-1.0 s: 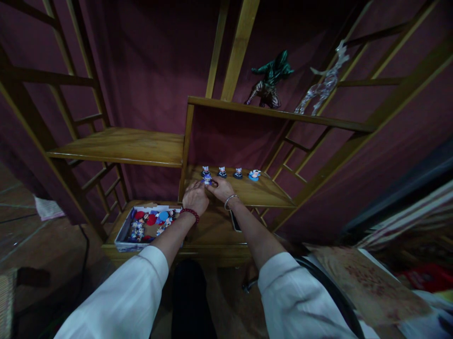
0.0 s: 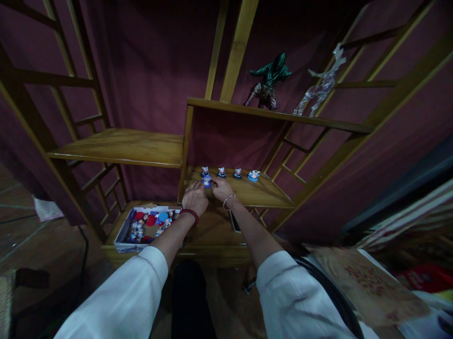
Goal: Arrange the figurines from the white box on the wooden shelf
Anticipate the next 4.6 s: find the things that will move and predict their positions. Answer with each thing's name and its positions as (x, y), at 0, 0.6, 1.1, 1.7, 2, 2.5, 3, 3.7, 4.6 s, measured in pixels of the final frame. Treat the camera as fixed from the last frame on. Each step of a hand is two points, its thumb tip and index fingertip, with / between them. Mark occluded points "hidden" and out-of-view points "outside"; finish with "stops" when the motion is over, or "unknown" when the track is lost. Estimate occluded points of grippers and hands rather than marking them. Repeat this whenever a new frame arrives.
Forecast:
left hand: (202, 193)/(205, 185) (202, 194)/(206, 185) (203, 193)/(206, 185) (202, 193)/(206, 185) (203, 193)/(206, 185) (202, 193)/(205, 185) (203, 194)/(206, 185) (202, 193)/(205, 186) (198, 206)/(205, 198)
right hand: (214, 186)/(207, 181) (217, 186)/(207, 179) (217, 186)/(206, 178) (214, 185)/(207, 179) (214, 189)/(208, 179) (207, 188)/(208, 180) (208, 187)/(209, 179) (208, 188)/(209, 179) (219, 197)/(216, 194)

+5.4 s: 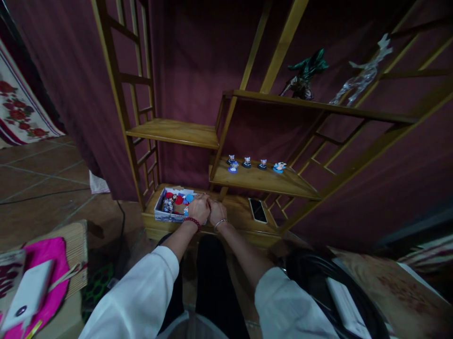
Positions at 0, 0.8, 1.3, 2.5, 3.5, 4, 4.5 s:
left hand: (205, 201)/(210, 198) (188, 209)/(188, 213) (190, 210)/(189, 210) (189, 202)/(190, 202) (183, 205)/(184, 205) (185, 207)/(186, 205) (187, 209)/(188, 205)
right hand: (206, 206)/(203, 202) (192, 211)/(191, 213) (192, 209)/(189, 210) (194, 202)/(191, 201) (188, 210)/(185, 197) (187, 210)/(187, 201) (188, 211)/(188, 207)

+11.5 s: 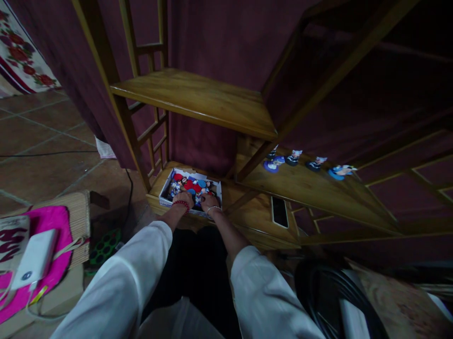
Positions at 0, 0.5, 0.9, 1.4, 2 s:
left hand: (193, 201)/(191, 199) (184, 188)/(179, 185) (181, 188)/(178, 184) (179, 186)/(179, 185) (190, 193)/(192, 190)

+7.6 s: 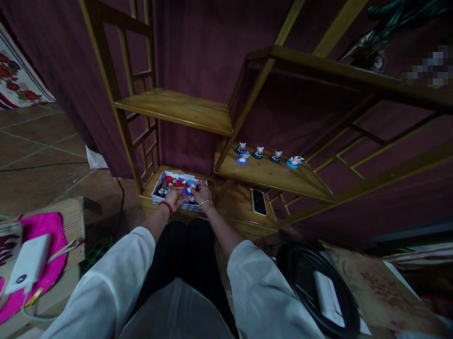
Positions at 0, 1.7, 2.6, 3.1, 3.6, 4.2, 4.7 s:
right hand: (192, 188)/(194, 184) (190, 194)/(189, 187) stops

